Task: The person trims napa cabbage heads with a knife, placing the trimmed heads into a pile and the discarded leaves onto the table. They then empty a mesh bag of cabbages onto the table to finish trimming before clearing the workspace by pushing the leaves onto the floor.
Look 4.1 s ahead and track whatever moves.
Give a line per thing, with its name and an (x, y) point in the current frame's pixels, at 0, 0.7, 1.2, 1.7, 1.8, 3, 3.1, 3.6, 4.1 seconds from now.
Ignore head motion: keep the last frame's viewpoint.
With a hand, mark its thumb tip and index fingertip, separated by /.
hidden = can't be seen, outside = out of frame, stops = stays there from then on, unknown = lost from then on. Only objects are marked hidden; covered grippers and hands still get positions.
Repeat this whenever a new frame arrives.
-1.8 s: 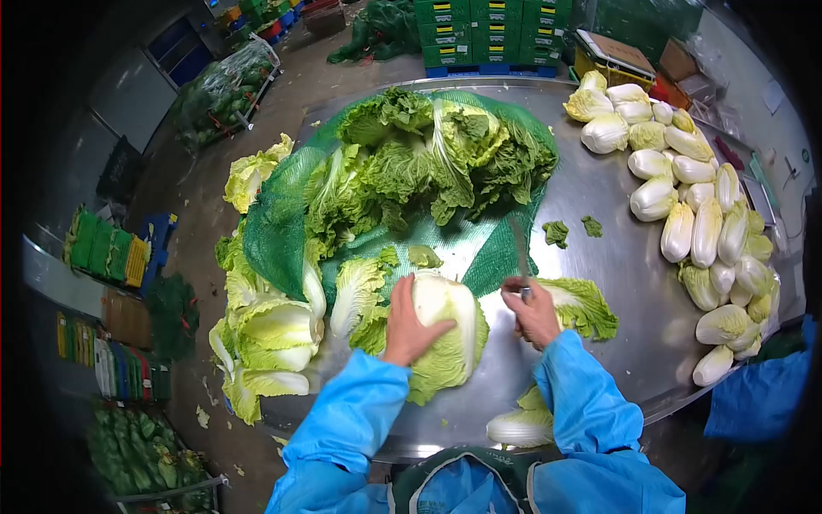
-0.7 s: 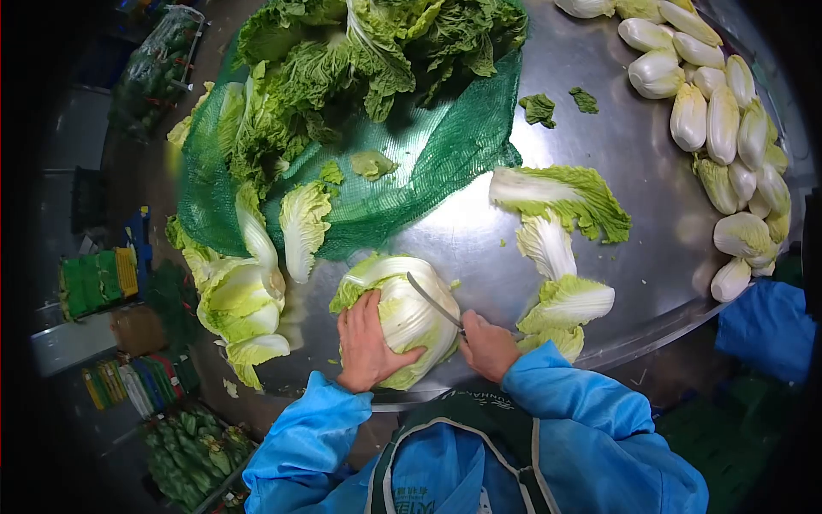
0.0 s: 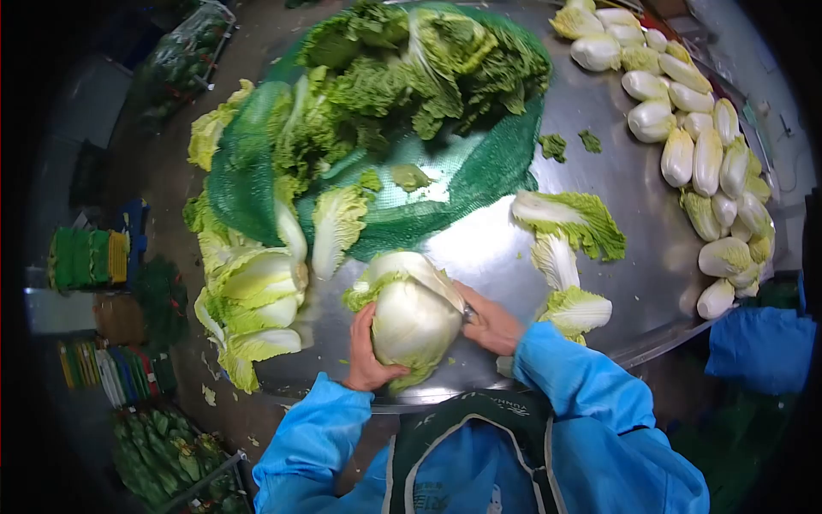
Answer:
curved knife: (457, 303) (496, 242) (418, 276) (435, 207) (445, 250) (549, 134) (542, 149) hidden hidden
napa cabbage head: (411, 321) (404, 317) (411, 303) (402, 299) (399, 311) (379, 341) (352, 337) (344, 304) (349, 361)
bunch of outer cabbage leaves with stem end: hidden (434, 234) (414, 220) stops
left hand: (417, 371)/(377, 304) (364, 312)/(354, 300) (418, 331)/(387, 301) (412, 329)/(371, 292) (408, 343)/(369, 304) (345, 381)/(365, 346) (323, 386)/(346, 346) (383, 355)/(324, 318) (311, 405)/(340, 378)
right hand: (462, 325)/(451, 276) (479, 274)/(490, 246) (425, 318)/(434, 269) (419, 221)/(435, 203) (419, 272)/(426, 243) (526, 166)/(533, 162) (516, 185)/(535, 161) (389, 298)/(381, 268) (363, 274)/(358, 252)

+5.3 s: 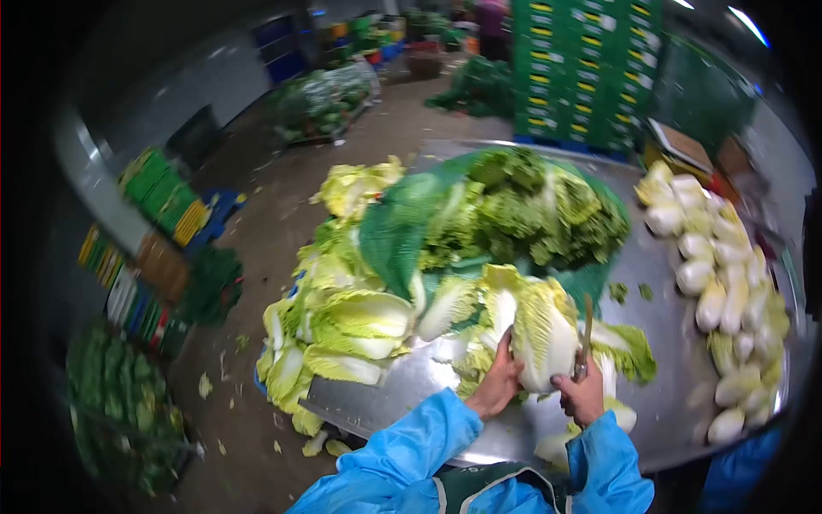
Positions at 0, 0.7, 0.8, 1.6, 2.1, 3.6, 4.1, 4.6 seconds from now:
curved knife: (587, 334) (632, 359) (668, 360) (664, 289) (657, 250) (586, 358) (555, 424) (533, 392)
napa cabbage head: (545, 334) (612, 345) (643, 346) (772, 316) hidden hidden hidden hidden
napa cabbage head: hidden hidden hidden hidden hidden (505, 371) (509, 399) (513, 385)
bunch of outer cabbage leaves with stem end: (495, 321) (495, 321) (495, 321) (503, 333) (452, 315) (392, 307) stops
left hand: (518, 357)/(520, 335) (594, 345)/(601, 344) (630, 350)/(625, 341) (582, 402)/(581, 370) (478, 355)/(473, 327) (467, 395)/(492, 360) (498, 430)/(514, 377) (507, 412)/(507, 357)
right hand: (551, 377)/(563, 353) (606, 383)/(628, 358) (651, 378)/(657, 360) (771, 311)/(775, 315) (646, 249)/(647, 240) (576, 382)/(581, 385) (551, 429)/(556, 426) (538, 421)/(546, 416)

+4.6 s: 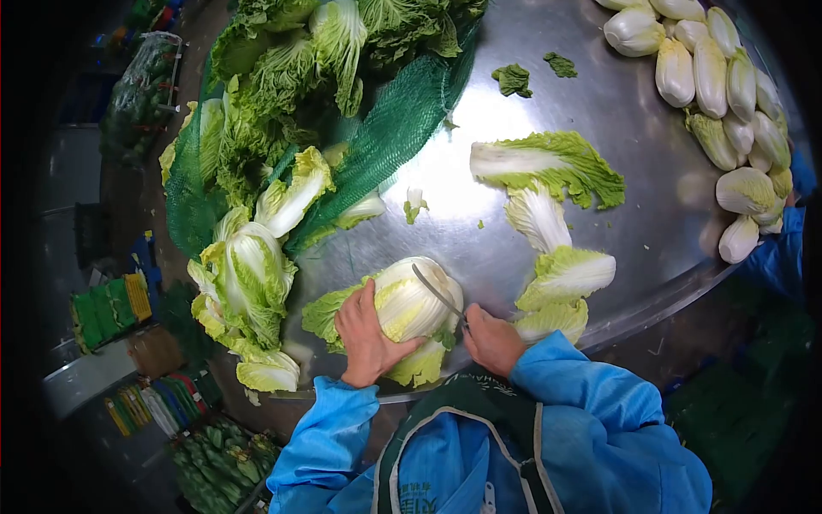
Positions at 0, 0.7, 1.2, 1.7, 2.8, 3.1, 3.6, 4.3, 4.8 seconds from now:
curved knife: (441, 296) (427, 314) (431, 277) (397, 277) (388, 271) (405, 271) (452, 240) (653, 234) (719, 114)
napa cabbage head: (401, 308) (375, 337) (386, 296) (361, 304) (318, 274) (314, 276) (315, 288) (588, 288) hidden
bunch of outer cabbage leaves with stem end: hidden (378, 319) (384, 303) (384, 303) (384, 303) (384, 303) (384, 303) (384, 303) (543, 223)
left hand: (416, 340)/(369, 281) (390, 377)/(338, 322) (377, 323)/(354, 309) (381, 327)/(367, 300) (366, 317)/(322, 291) (371, 328)/(314, 299) (316, 347)/(317, 291) (551, 318)/(553, 274) (599, 256)/(590, 210)
right hand: (464, 332)/(473, 322) (444, 342)/(415, 285) (434, 330)/(447, 309) (398, 310)/(396, 287) (373, 299)/(388, 253) (377, 285)/(386, 244) (430, 256)/(440, 226) (640, 275)/(616, 258) unknown

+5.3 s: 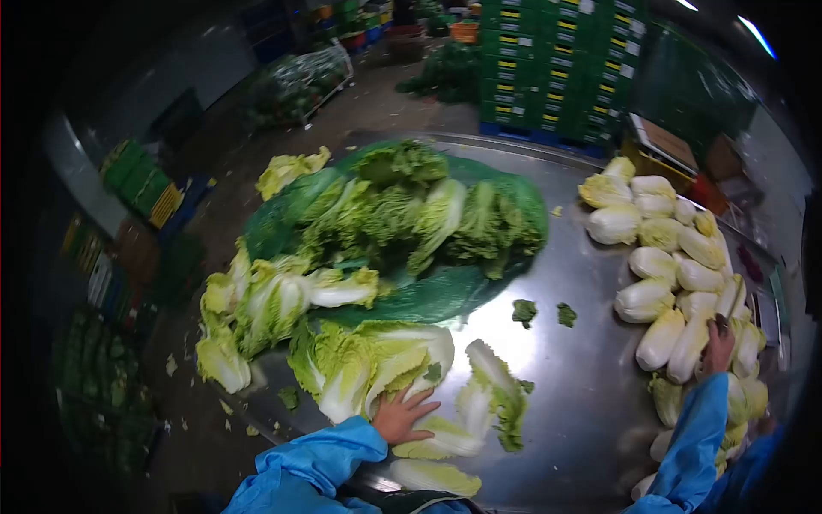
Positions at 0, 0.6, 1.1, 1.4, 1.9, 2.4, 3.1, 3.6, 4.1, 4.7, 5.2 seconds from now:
curved knife: (721, 324) (412, 213) (357, 247) (374, 262) (357, 237) (342, 216) (474, 334) hidden hidden (521, 340) (456, 317)
green mesh bag of cabbages: (401, 229) (401, 229) (401, 229) (401, 229) (401, 229) (398, 229) (397, 270) (421, 276) (430, 265) (416, 273) (402, 273)
bunch of outer cabbage leaves with stem end: (274, 303) (245, 291) (234, 297) (246, 289) (260, 281) hidden hidden hidden hidden hidden hidden
bunch of outer cabbage leaves with stem end: (366, 364) (273, 344) (278, 352) (271, 327) (264, 302) hidden hidden hidden hidden hidden hidden
pale green cabbage leaf: (439, 439) (301, 368) (276, 371) (261, 373) stops
left hand: (432, 436)/(439, 404) (291, 365)/(301, 353) (268, 359)/(285, 351) unknown
right hand: (712, 323)/(716, 316) (403, 247)/(412, 244) (344, 261)/(353, 260) (362, 275)/(373, 276) (309, 225)/(336, 224) (328, 240)/(332, 239) (452, 334)/(455, 340) (478, 323)/(469, 317) (434, 190)/(433, 195) (485, 361)/(493, 352) (509, 326)/(523, 323)

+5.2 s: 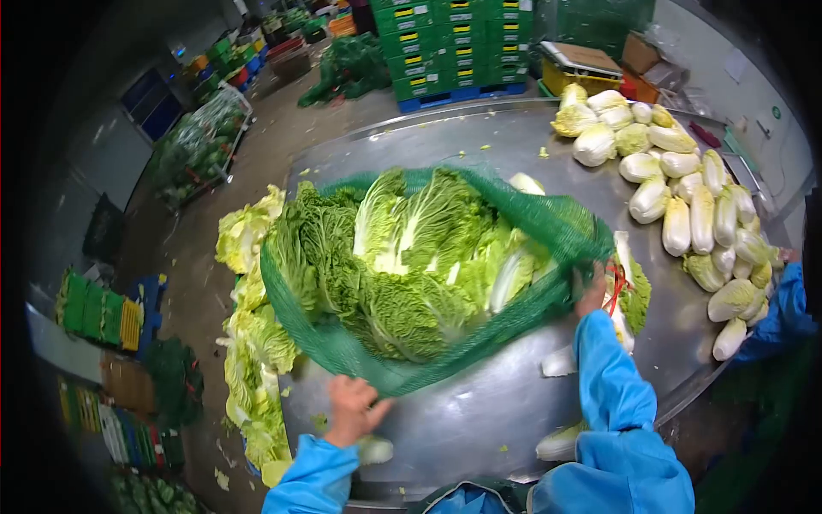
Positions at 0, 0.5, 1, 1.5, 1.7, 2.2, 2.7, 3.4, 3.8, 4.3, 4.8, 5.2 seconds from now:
curved knife: (557, 282) (488, 292) (476, 407) (522, 375) (525, 381) (544, 401) (480, 428) (474, 407) (479, 427) (448, 408) (420, 409) (440, 393)
napa cabbage head: (408, 315) (410, 316) (441, 380) (446, 373) (444, 372) (445, 423) (440, 443) (440, 443) (444, 437) (434, 446) (419, 416) (428, 418)
left hand: (388, 401)/(374, 397) (397, 367)/(387, 361) (419, 394)/(402, 362) (448, 412)/(415, 371) (443, 424)/(415, 380) (447, 460)/(449, 413) (459, 472)/(438, 426) (446, 471)/(430, 433) (455, 465)/(421, 434) (447, 483)/(418, 444) (428, 440)/(400, 400) (406, 424)/(388, 393)
right hand: (575, 270)/(586, 261) (464, 307)/(471, 258) (475, 431)/(470, 421) (515, 405)/(522, 399) (524, 412)/(531, 406) (538, 424)/(543, 417) (506, 447)/(511, 442) (489, 436)/(478, 417) (469, 438)/(470, 420) (456, 443)/(454, 424) (437, 446)/(437, 402) (459, 417)/(447, 387)

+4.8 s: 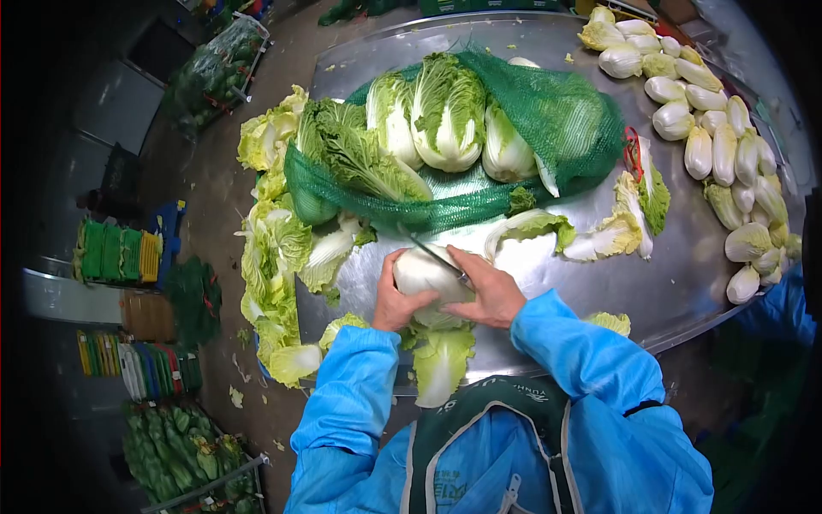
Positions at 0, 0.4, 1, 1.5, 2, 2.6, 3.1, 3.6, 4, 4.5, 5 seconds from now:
curved knife: (435, 256) (457, 232) (485, 230) (495, 251) (538, 207) (448, 251) (451, 271) (463, 252) (403, 283) (573, 234) (489, 287)
napa cabbage head: (433, 285) (441, 284) (435, 288) (421, 316) (447, 339) (434, 340) (435, 328) (397, 350) (377, 324) (470, 371) (466, 309)
broad green cabbage leaf: hidden hidden (507, 323) (531, 340) (557, 298) (557, 282) stops
yellow-green cabbage leaf: hidden hidden hidden hidden hidden hidden hidden (478, 312) (505, 301) (538, 287) (556, 277)
left hand: (440, 296)/(415, 252) (420, 264)/(403, 237) (368, 269)/(406, 251) (381, 287)/(427, 268) (425, 339)/(447, 304) (382, 318)/(440, 292) (411, 316)/(403, 277) (364, 325)/(407, 299) (349, 287)/(376, 260) (422, 321)/(483, 309) (441, 288)/(432, 265)
right hand: (450, 302)/(453, 250) (476, 259)/(464, 228) (484, 288)/(473, 275) (508, 322)/(510, 307) (554, 291)/(547, 275) (461, 308)/(460, 281) (450, 308)/(458, 279) (476, 274)/(468, 245) (415, 327)/(413, 316) (567, 261)/(560, 249) (494, 329)/(504, 286)

